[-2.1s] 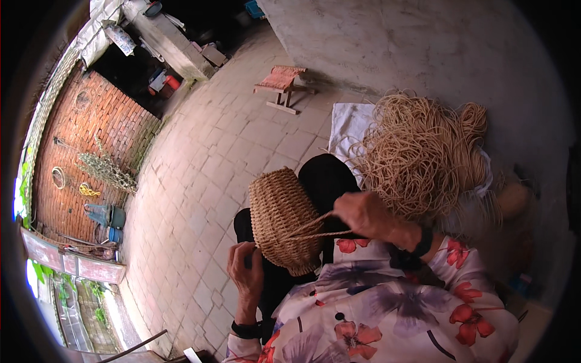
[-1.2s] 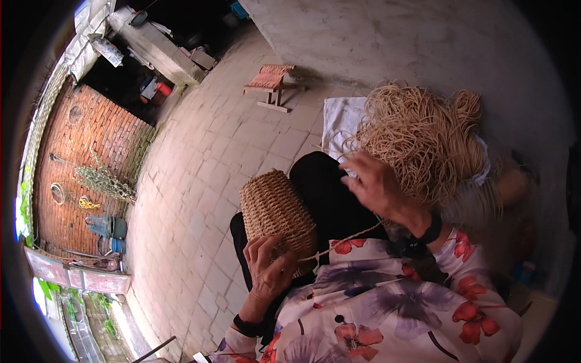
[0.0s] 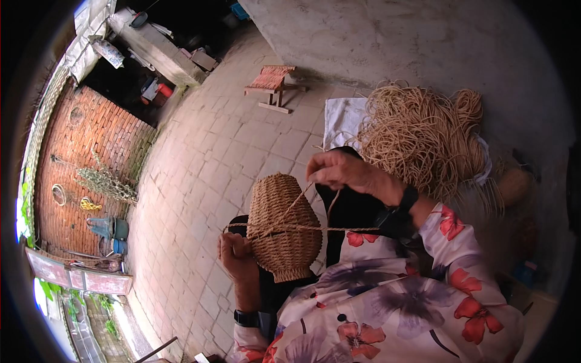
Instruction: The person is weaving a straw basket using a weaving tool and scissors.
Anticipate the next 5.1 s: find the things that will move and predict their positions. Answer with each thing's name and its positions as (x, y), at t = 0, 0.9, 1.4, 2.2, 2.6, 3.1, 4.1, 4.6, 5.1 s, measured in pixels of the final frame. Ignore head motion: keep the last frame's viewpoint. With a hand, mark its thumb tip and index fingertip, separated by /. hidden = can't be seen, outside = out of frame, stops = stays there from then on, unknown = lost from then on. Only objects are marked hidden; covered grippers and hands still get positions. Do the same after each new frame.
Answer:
woven straw basket: (284, 227) (270, 239) (277, 226) (281, 224) (285, 236) (278, 235) (268, 242) (269, 246) (271, 226)
twisted straw cord: (295, 225) (290, 188) (298, 223) (300, 224) (308, 215) (315, 226) (295, 228) (326, 264) (298, 261)
left hand: (221, 235)/(232, 241) (266, 213)/(267, 206) (276, 239)/(274, 229) (280, 242)/(276, 233) (275, 184)/(276, 183) (243, 221)/(242, 207) (215, 233)/(218, 224) (211, 235)/(216, 227) (237, 188)/(237, 174)
right hand: (314, 179)/(310, 178) (267, 225)/(263, 220) (295, 213)/(301, 215) (309, 221)/(317, 215) (333, 241)/(329, 235) (329, 214)/(322, 207) (288, 232)/(270, 212) (309, 238)/(294, 233) (279, 223)/(267, 193)

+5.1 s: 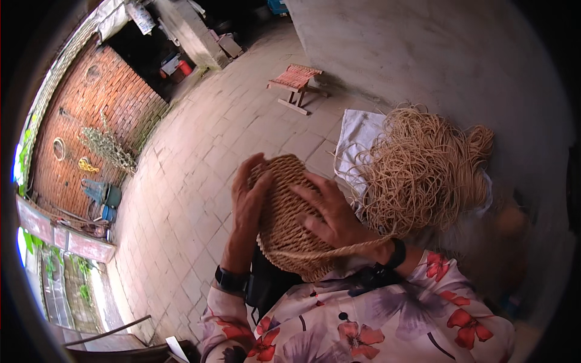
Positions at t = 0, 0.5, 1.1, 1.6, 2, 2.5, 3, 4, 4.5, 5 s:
woven straw basket: (292, 218) (288, 221) (291, 226) (314, 214) (317, 214) (308, 215) (342, 202) (358, 185) (341, 195) (301, 219)
twisted straw cord: (322, 254) (305, 238) (305, 238) (360, 198) (360, 206) (350, 209) hidden hidden hidden hidden
left hand: (265, 174)/(265, 161) (291, 246)/(275, 213) (288, 239)/(276, 216) (313, 221)/(288, 181) (324, 257)/(304, 207) (334, 231)/(320, 197) (303, 175)/(302, 144) (363, 210)/(333, 165) (350, 220)/(320, 172) (299, 245)/(281, 209)
right hand: (304, 217)/(297, 185) (317, 195)/(305, 183) (304, 225)/(297, 202) (352, 185)/(337, 175) (358, 184)/(341, 177) (347, 193)/(335, 180) (378, 174)/(364, 159) (403, 176)/(381, 177) (384, 168)/(365, 159) (365, 220)/(370, 191)

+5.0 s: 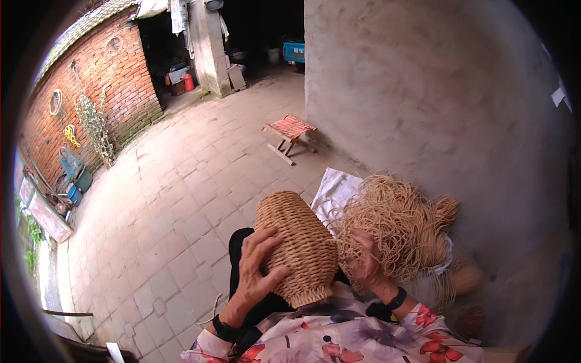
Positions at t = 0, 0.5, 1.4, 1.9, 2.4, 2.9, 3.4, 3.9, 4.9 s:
woven straw basket: (296, 248) (275, 256) (279, 248) (262, 244) (257, 245) (236, 250) (255, 255) (266, 253) (270, 244)
twisted straw cord: hidden (295, 252) (296, 279) (285, 248) (282, 233) (268, 253) (250, 208) (278, 209) hidden
left hand: (290, 270)/(278, 237) (276, 270)/(257, 236) (271, 270)/(254, 241) (253, 253)/(244, 232) (244, 258)/(238, 236) (200, 261)/(199, 240) (221, 271)/(222, 247) (208, 245)/(208, 239) (216, 230)/(224, 226)
right hand: (347, 257)/(354, 234) (313, 255)/(307, 247) (296, 273)/(304, 230) (252, 267)/(247, 231) (254, 263)/(252, 229) (250, 255)/(240, 233) (278, 195)/(269, 186) (308, 234)/(308, 219) (236, 262)/(234, 220)

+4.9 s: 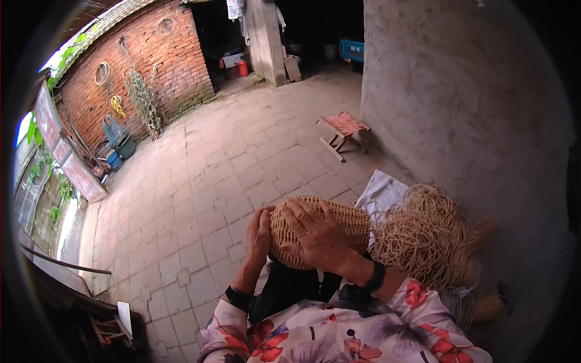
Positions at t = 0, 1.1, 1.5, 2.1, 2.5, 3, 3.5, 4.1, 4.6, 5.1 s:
woven straw basket: (318, 232) (314, 239) (317, 240) (318, 236) (317, 225) (315, 207) (318, 224) (321, 237) stops
left hand: (265, 212)/(274, 209) (268, 228)/(273, 224) (302, 226)/(300, 205) (312, 229)/(304, 203) (282, 210)/(274, 188) (255, 184)/(258, 174) (265, 208)/(264, 197) (303, 249)/(286, 219) (299, 257)/(290, 225) (298, 251)/(290, 222)
right hand: (284, 244)/(290, 203) (332, 231)/(334, 205) (351, 219)/(348, 208) (351, 212)/(348, 206) (347, 195)/(346, 202) (344, 185)/(346, 195) (365, 196)/(366, 194) (363, 212)/(355, 208) (368, 218)/(359, 211) (366, 220)/(360, 212)

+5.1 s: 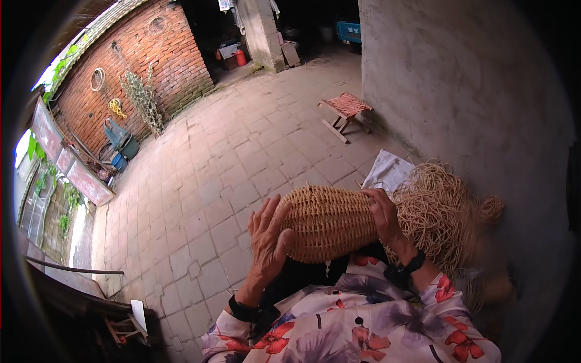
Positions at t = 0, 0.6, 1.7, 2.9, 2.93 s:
woven straw basket: (327, 223) (333, 235) (335, 231) (336, 249) (337, 249)
left hand: (302, 237)/(291, 207) (295, 223)/(290, 202) (315, 232)/(301, 201) (280, 226)/(280, 222) (282, 227)/(282, 223)
right hand: (371, 201)/(364, 193) (376, 224)/(371, 206) (375, 211)/(374, 199) (389, 235)/(391, 218) (391, 231)/(392, 216)

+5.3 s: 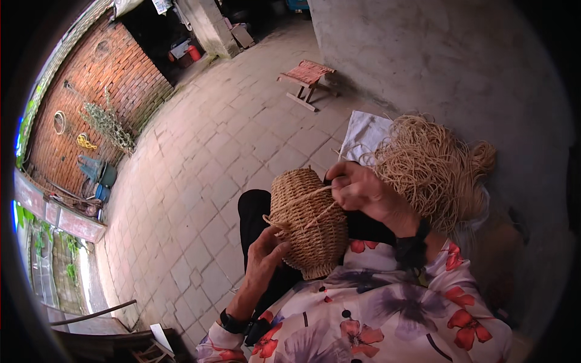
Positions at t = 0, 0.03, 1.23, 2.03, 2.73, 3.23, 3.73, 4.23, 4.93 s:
twisted straw cord: (310, 200) (323, 215) (320, 270) (319, 263) (316, 255) (323, 252) (319, 252) (315, 249) (310, 237)
left hand: (287, 244)/(286, 231) (288, 244)/(287, 230) (297, 259)/(305, 252) (297, 259)/(304, 250) (282, 233)/(281, 229) (303, 221)/(311, 216) (287, 217)/(289, 211) (294, 219)/(298, 211) (287, 232)/(283, 227)
right hand: (346, 193)/(330, 180) (362, 182)/(346, 167) (325, 226)/(328, 221) (330, 207)/(332, 224) (332, 209)/(331, 205) (331, 212)/(330, 206) (331, 203)/(326, 199) (334, 198)/(329, 197) (323, 216)/(321, 211)

